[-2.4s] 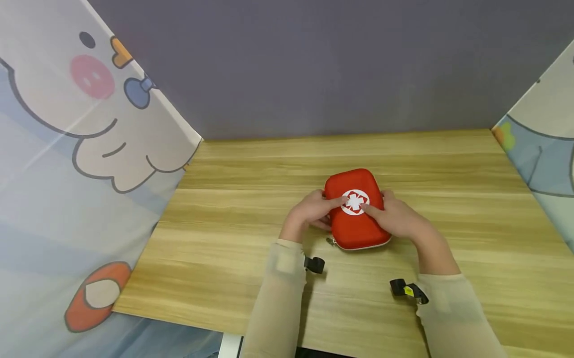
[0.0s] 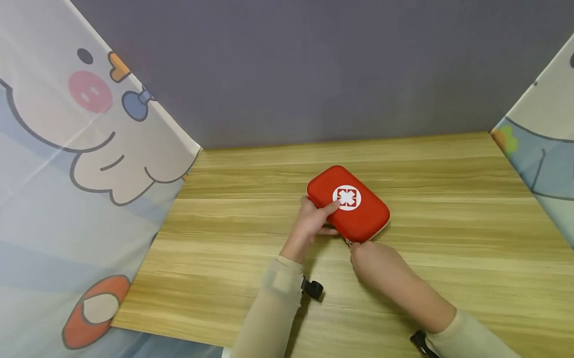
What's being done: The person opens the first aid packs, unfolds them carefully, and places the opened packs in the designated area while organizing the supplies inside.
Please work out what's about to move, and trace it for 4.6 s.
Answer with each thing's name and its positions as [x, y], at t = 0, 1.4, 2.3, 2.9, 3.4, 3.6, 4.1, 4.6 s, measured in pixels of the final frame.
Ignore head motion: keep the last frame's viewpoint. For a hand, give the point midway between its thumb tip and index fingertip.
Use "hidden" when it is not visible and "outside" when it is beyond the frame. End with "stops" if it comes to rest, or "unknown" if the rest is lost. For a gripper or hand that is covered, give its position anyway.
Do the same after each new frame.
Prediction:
red zippered first aid case: [349, 204] [353, 218] stops
left hand: [332, 201] [343, 203] [361, 215] [361, 216] unknown
right hand: [365, 267] [368, 277] [383, 280] [402, 275] [410, 267] [411, 262] [415, 245] [405, 233]

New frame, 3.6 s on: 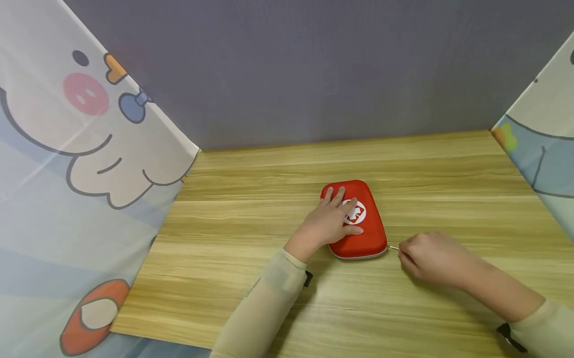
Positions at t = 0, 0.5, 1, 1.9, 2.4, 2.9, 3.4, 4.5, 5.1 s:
right hand: [413, 263] [418, 245] [407, 233] [399, 215] [396, 211] [394, 204] [392, 198] [372, 182] [349, 177]

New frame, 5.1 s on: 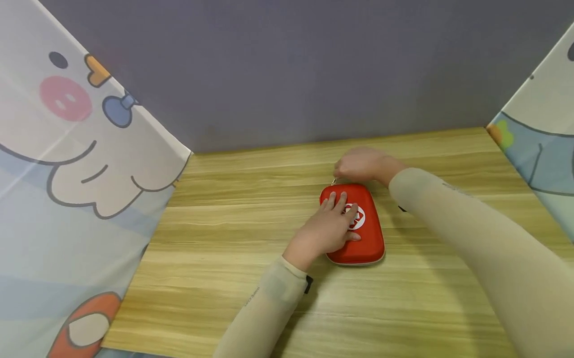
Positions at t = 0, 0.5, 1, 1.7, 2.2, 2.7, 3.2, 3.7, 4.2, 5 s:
right hand: [346, 179] [329, 176] unknown

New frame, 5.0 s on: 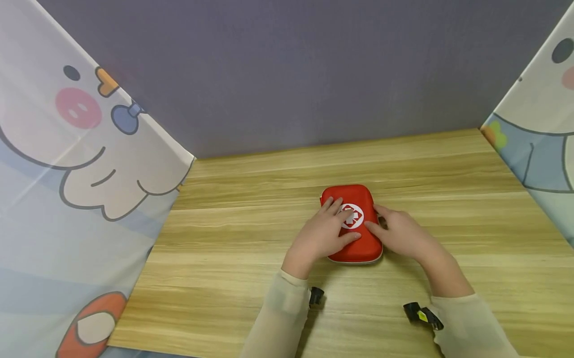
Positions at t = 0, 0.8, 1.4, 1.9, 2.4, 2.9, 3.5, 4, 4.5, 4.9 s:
red zippered first aid case: [352, 224] [353, 220] [353, 215] [355, 215] [346, 214] stops
left hand: [358, 226] [361, 215] [354, 191] [331, 183] [307, 184] [296, 192] [295, 206] [296, 206] [296, 207] [298, 211]
right hand: [372, 217] [374, 205] [366, 195] [368, 214] [375, 215] [373, 216] [378, 214] stops

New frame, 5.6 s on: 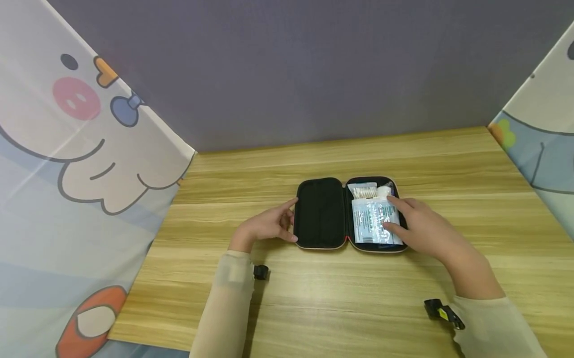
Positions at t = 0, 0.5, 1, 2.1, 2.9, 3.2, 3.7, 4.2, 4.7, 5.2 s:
pale blue wipe packets: [375, 221] [375, 221] [375, 220] [378, 210] [349, 198] [326, 197] [309, 209] [304, 212] [308, 218] [313, 210]
right hand: [390, 213] [391, 215] [390, 212] [388, 207] [349, 193] [324, 198] [303, 207] [295, 213] [301, 216] [303, 214]

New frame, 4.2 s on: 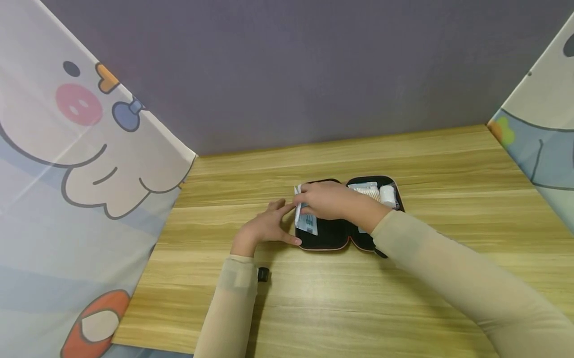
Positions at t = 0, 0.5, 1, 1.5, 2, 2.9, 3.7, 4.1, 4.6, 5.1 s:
pale blue wipe packets: [305, 213] [309, 218] [314, 211] [316, 211] [319, 213] [321, 205] stops
right hand: [296, 213] [302, 217] [305, 215] [308, 225] [306, 229] [308, 219] [313, 212] [355, 191] [389, 191] [391, 193]

